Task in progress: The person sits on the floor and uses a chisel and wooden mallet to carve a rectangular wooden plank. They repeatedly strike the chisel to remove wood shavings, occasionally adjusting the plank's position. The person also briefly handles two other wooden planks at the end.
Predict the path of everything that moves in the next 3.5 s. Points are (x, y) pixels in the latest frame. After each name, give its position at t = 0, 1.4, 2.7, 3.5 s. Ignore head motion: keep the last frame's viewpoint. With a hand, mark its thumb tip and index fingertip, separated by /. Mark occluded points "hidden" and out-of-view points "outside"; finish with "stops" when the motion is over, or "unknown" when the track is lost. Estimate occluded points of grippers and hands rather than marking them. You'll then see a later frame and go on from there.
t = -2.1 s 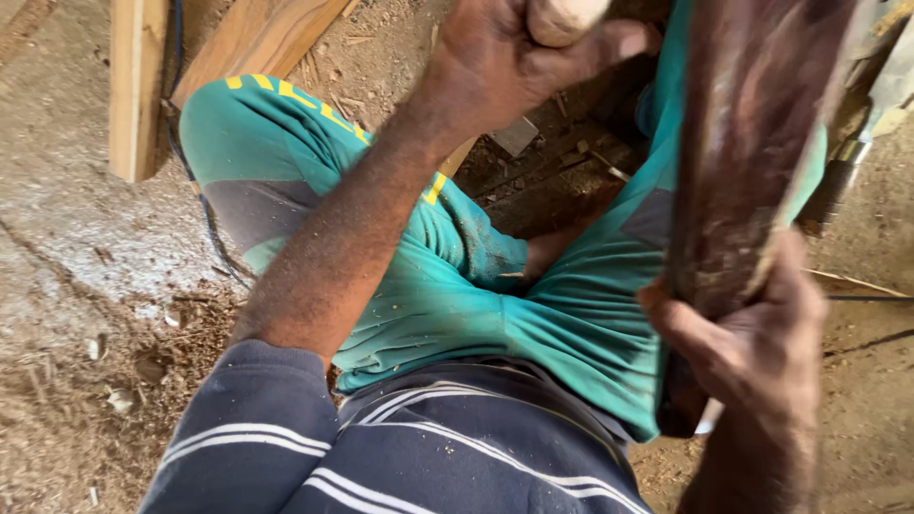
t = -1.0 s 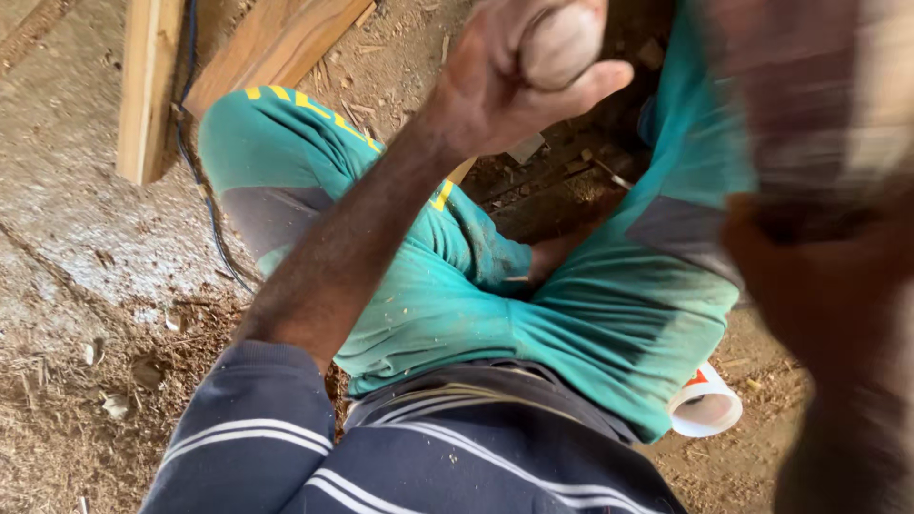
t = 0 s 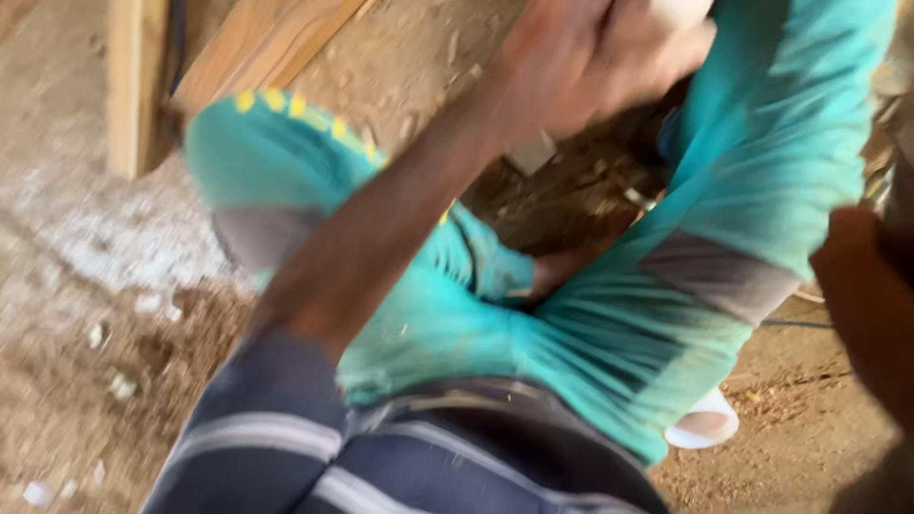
dark wooden mallet: hidden (851, 192) (850, 229) outside
narrow chisel with light wooden handle: (657, 20) (503, 112) (633, 32) (617, 44)
left hand: (664, 59)/(649, 27) (594, 54)/(559, 53) (679, 63)/(640, 44) (640, 86)/(624, 70)
right hand: (770, 248)/(833, 203) (767, 270)/(811, 248) (722, 249)/(767, 241) (811, 329)/(892, 270)

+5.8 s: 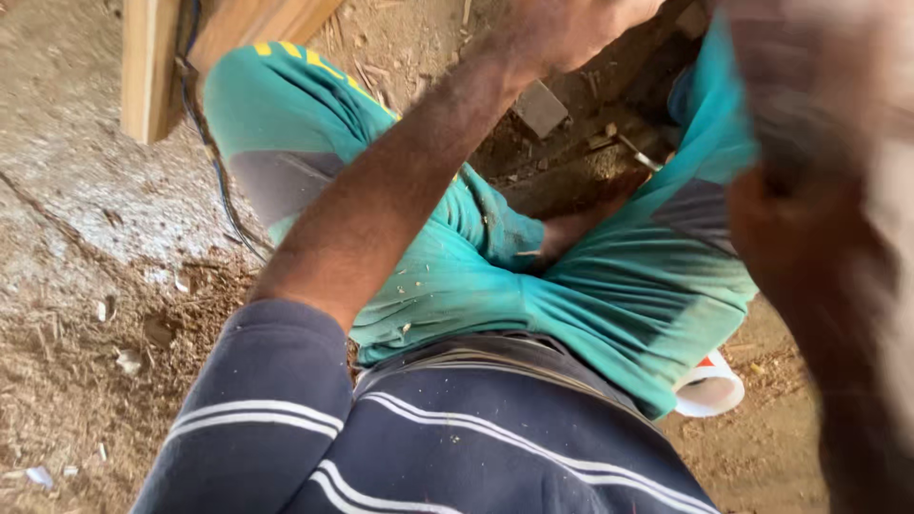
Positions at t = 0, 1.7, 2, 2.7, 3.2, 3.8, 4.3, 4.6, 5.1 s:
dark wooden mallet: (807, 107) (760, 161) (774, 185) (779, 187) (780, 178) (492, 216) (399, 219) (380, 234) (410, 253)
narrow chisel with light wooden handle: hidden hidden hidden hidden (425, 122) (456, 129) (477, 133) (461, 149) (470, 128)
right hand: (774, 143)/(819, 9) (670, 287)/(807, 192) (684, 293)/(840, 209) (699, 292)/(836, 208) (713, 284)/(837, 191) (609, 324)/(595, 262) (513, 310)/(442, 237) (506, 334)/(430, 280) (526, 326)/(452, 288)

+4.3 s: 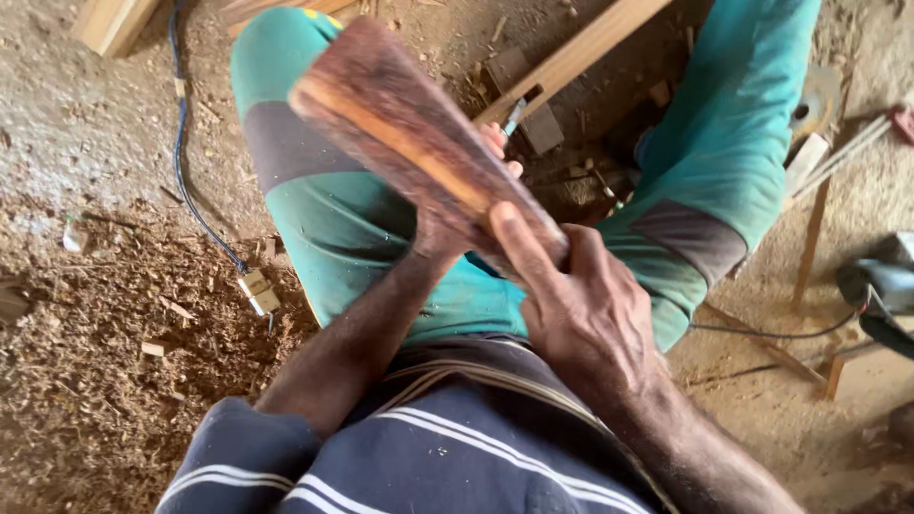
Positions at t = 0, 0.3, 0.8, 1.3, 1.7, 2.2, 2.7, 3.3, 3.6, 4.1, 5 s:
dark wooden mallet: (450, 178) (431, 188) (449, 215) (483, 240) (478, 229) (482, 223) (498, 243) (502, 251) (525, 224) (540, 241) (514, 159)
narrow chisel with light wooden handle: (500, 134) (488, 143) (477, 137) (475, 77) (488, 118) (512, 131) (510, 139) (503, 138) (504, 135) (506, 140) (531, 112)
left hand: (476, 160)/(486, 140) (448, 155)/(477, 142) (474, 162)/(468, 130) (467, 126)/(448, 69) (499, 156)/(481, 103) (514, 166)/(504, 126) (515, 173)/(511, 140) (506, 177)/(498, 145) (506, 167)/(497, 131) (506, 171)/(490, 135) (550, 135)/(548, 96)
right hand: (533, 286)/(500, 198) (524, 307)/(485, 233) (536, 306)/(497, 248) (537, 347)/(553, 300) (537, 364)/(557, 298) (544, 355)/(564, 288) (570, 351)/(593, 306) (598, 329)/(573, 305) (579, 282)/(541, 247) (565, 278)/(525, 249) (578, 260)/(552, 217)

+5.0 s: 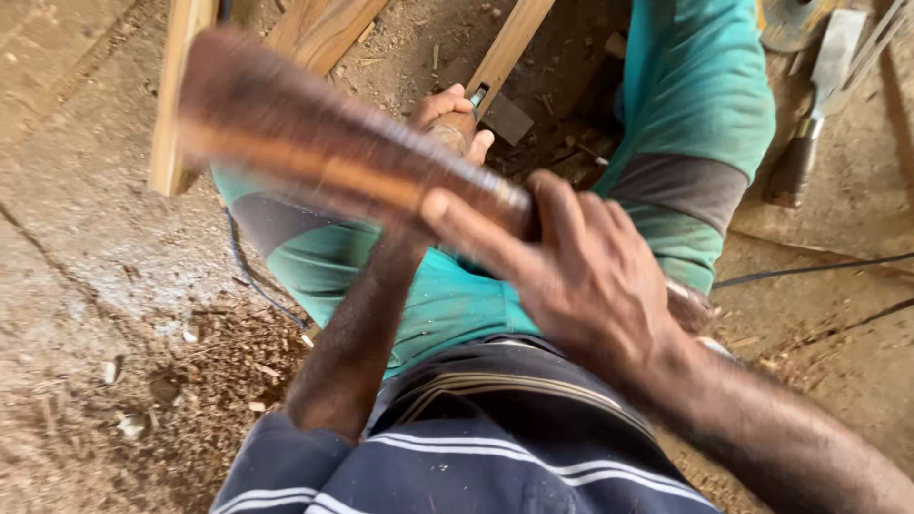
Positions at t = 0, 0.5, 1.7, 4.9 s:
dark wooden mallet: (414, 178) (454, 157) (691, 132) (684, 140)
narrow chisel with light wooden handle: (457, 126) (483, 114) hidden (504, 12)
left hand: (487, 137)/(464, 106) (498, 165)/(484, 126) (554, 54)/(540, 37) (575, 13)/(535, 33)
right hand: (524, 247)/(457, 218) (547, 234)/(489, 195) (659, 238)/(739, 145) (661, 230)/(728, 120)

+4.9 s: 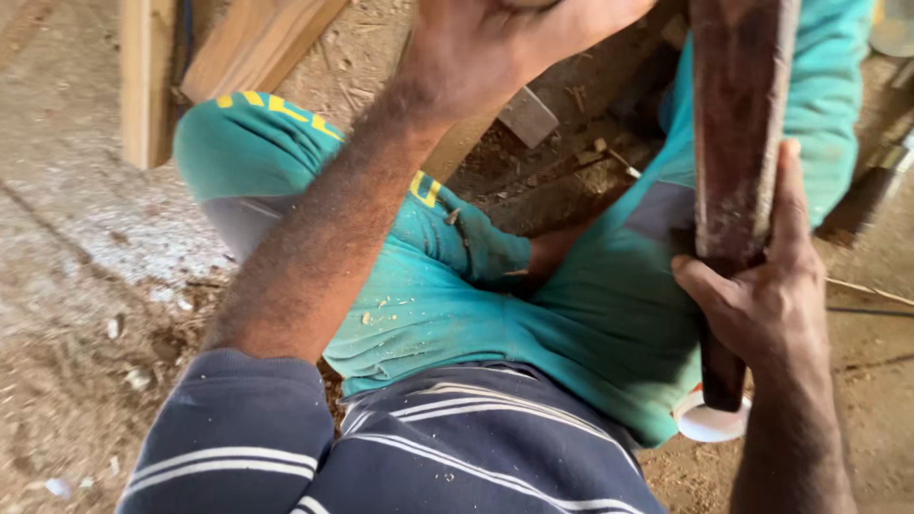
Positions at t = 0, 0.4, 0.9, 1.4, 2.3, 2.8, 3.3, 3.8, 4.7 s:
dark wooden mallet: (740, 164) (769, 176) (705, 245) (458, 163) (728, 234) (394, 256) (323, 335) (281, 350) (481, 307)
narrow chisel with light wooden handle: (526, 4) (515, 42) (542, 51) (501, 54) (413, 61) (465, 122) (438, 168) (452, 165) (498, 129)
left hand: (625, 14)/(566, 38) (578, 54)/(487, 68) (590, 66)/(568, 18) (510, 151)/(503, 114) (468, 53)/(433, 75) (480, 185)/(467, 163) (476, 197)/(447, 169) (477, 190)/(453, 172) (525, 133)/(516, 105)
right hand: (690, 265)/(803, 150) (703, 288)/(852, 175) (681, 267)/(750, 83) (573, 306)/(541, 251) (664, 352)/(835, 291) (537, 371)/(526, 348) (494, 421)/(412, 410) (469, 378)/(339, 414) (584, 344)/(524, 385)

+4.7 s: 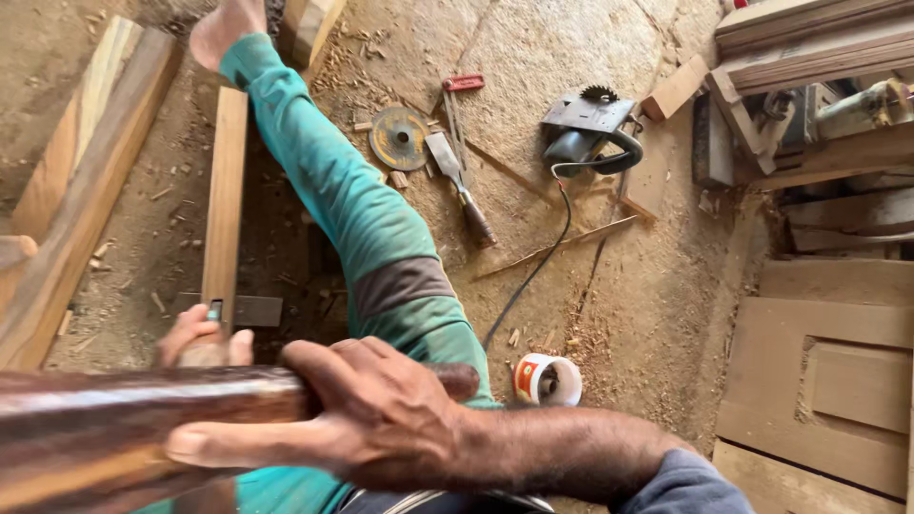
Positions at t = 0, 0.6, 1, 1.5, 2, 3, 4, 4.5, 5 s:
dark wooden mallet: (171, 421) (154, 347) (153, 352) (334, 259) (359, 252) (357, 249) (373, 275) (368, 284) (369, 283)
narrow chisel with light wooden handle: (208, 343) (209, 316) (209, 300) (88, 337) (1, 336) outside (77, 320) hidden hidden
left hand: (231, 331)/(213, 321) (192, 312)/(179, 286) (184, 321)/(171, 306) (147, 312)/(102, 322) (53, 286)/outside (44, 296)/outside (152, 283)/(121, 294) unknown
right hand: (306, 401)/(223, 436) (269, 382)/(201, 365) (279, 368)/(198, 360) (396, 342)/(365, 266) (415, 322)/(395, 241) (416, 316)/(392, 233) (416, 344)/(394, 252) (418, 356)/(396, 266) (425, 356)/(400, 267)

